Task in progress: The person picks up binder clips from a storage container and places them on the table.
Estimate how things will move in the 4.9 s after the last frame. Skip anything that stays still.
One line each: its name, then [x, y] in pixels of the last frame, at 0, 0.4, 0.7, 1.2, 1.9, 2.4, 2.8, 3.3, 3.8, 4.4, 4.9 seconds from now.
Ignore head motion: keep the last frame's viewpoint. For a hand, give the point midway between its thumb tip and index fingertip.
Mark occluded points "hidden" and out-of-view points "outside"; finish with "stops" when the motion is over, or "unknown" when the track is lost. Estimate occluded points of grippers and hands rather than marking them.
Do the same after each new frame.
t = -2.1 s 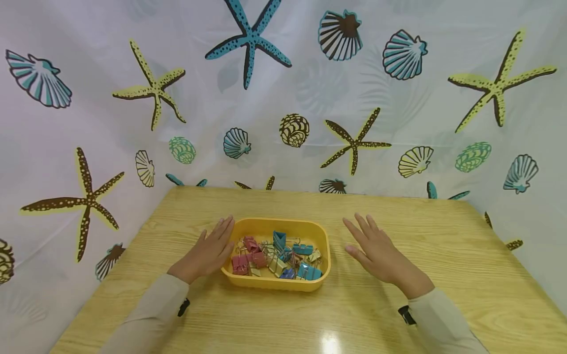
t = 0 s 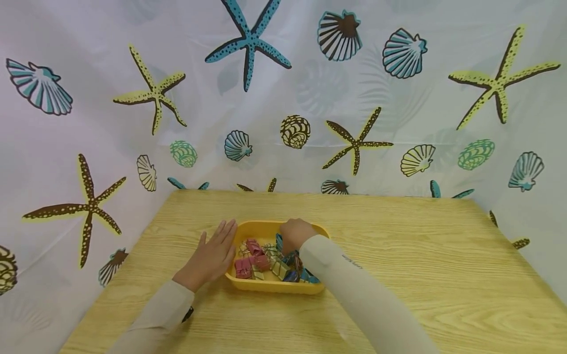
large blue binder clip: [279, 242] [276, 242] [274, 243] [273, 241] [272, 233] [274, 232] [277, 230] [275, 232] [276, 228] [282, 225] [310, 217]
right hand: [287, 247] [288, 243] [284, 233] [287, 229] [282, 226] [282, 224] [284, 223] [283, 222] [284, 217] [287, 212] [312, 199]

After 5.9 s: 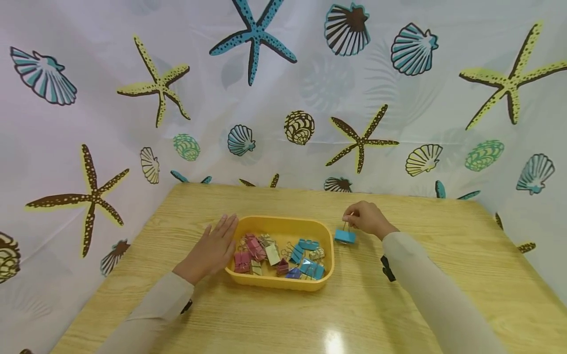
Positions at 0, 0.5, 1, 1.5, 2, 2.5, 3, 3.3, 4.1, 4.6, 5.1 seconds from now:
right hand: [342, 217] [340, 214] [341, 211] [338, 211] [340, 219] [339, 219] [326, 221] [303, 230] [284, 241] [291, 240] [292, 240]

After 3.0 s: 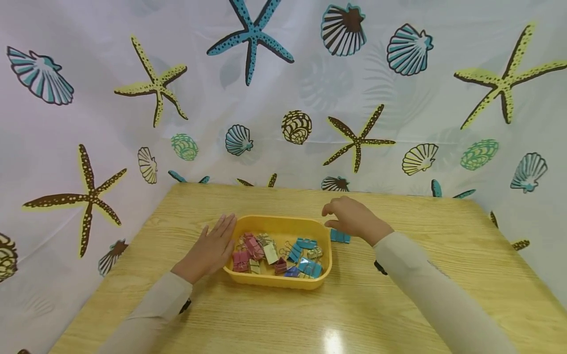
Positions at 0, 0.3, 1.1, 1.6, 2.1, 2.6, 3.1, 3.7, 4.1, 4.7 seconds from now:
blue binder clip: [295, 253] [295, 253] [295, 253] [295, 253] [293, 256] [290, 254] [287, 251] [285, 246] [286, 241] [302, 218]
right hand: [324, 220] [301, 229] [282, 240] [288, 239] [290, 239] [290, 233] [288, 233] [284, 234] [283, 228] [303, 205]

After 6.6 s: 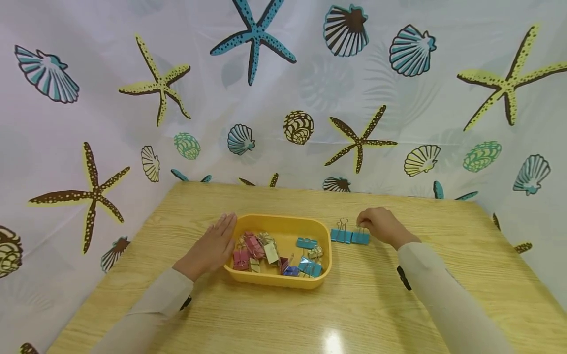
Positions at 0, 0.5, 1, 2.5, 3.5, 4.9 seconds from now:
right hand: [357, 223] [355, 224] [354, 223] [344, 217] [276, 235] [277, 249]

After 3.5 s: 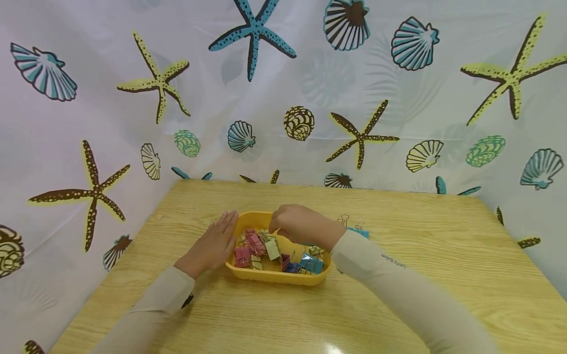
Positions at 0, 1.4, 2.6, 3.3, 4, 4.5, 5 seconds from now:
pale yellow binder clip: [273, 250] [272, 252] [267, 255] [296, 228] [351, 220] [377, 227] [382, 236]
right hand: [277, 233] [278, 247] [275, 245] [303, 218] [358, 211] [378, 216] [380, 222]

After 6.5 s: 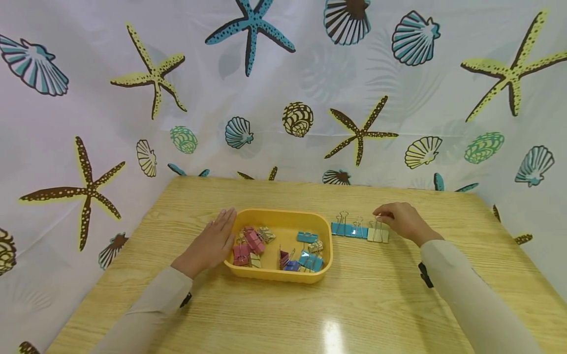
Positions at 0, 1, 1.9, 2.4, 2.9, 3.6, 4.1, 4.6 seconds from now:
right hand: [373, 215] [373, 213] [373, 212] [358, 200] [314, 192] [263, 212] [261, 233] [267, 235]

